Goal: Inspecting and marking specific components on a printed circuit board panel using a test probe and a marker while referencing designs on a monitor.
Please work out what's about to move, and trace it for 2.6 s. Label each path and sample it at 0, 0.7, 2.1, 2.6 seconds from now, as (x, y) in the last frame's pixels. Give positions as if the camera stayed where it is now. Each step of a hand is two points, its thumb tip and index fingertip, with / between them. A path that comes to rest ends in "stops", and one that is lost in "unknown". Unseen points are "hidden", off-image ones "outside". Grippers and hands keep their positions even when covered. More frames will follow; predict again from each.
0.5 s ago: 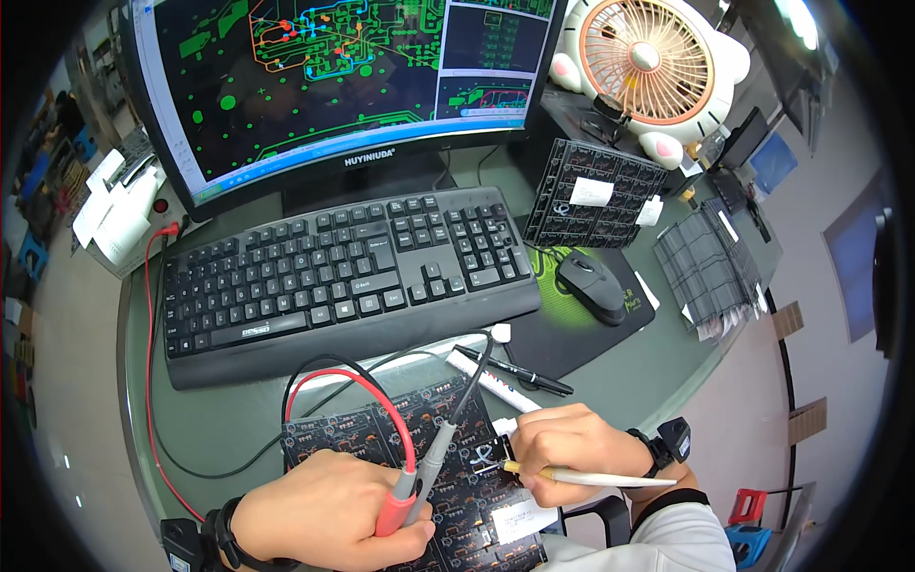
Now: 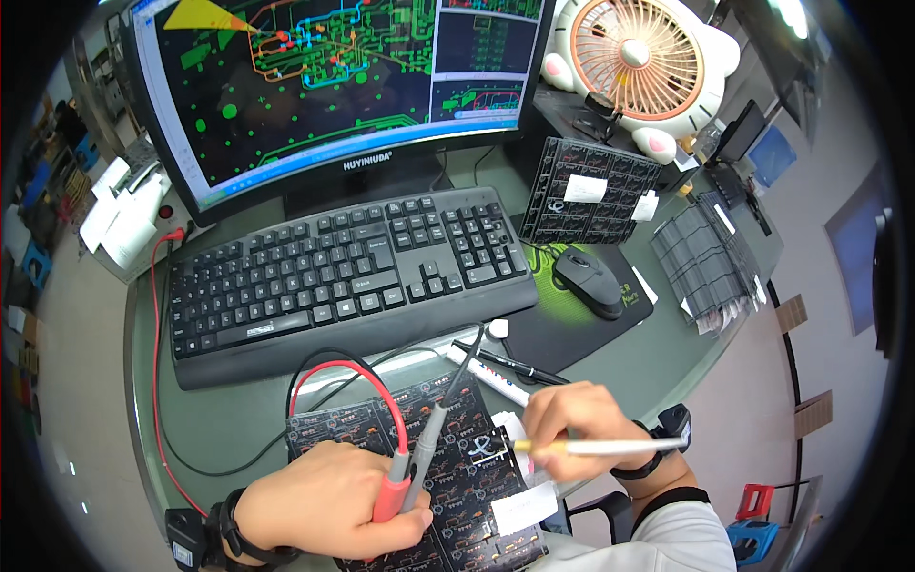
red and gray test probes: (407, 472) (206, 544) (254, 460) (252, 460)
slim white pen tool: (600, 448) (707, 371) (649, 204) (649, 217)
black circuit board panel: (422, 479) (549, 338) (586, 198) (589, 202)
black circuit board panel: hidden (463, 557) (434, 401) (430, 401)
left hand: (416, 516)/(392, 522) outside/(364, 547) (309, 463)/(353, 440) (307, 463)/(351, 440)
right hand: (536, 449)/(545, 441) (635, 361)/(640, 353) (628, 182)/(635, 181) (637, 190)/(638, 177)

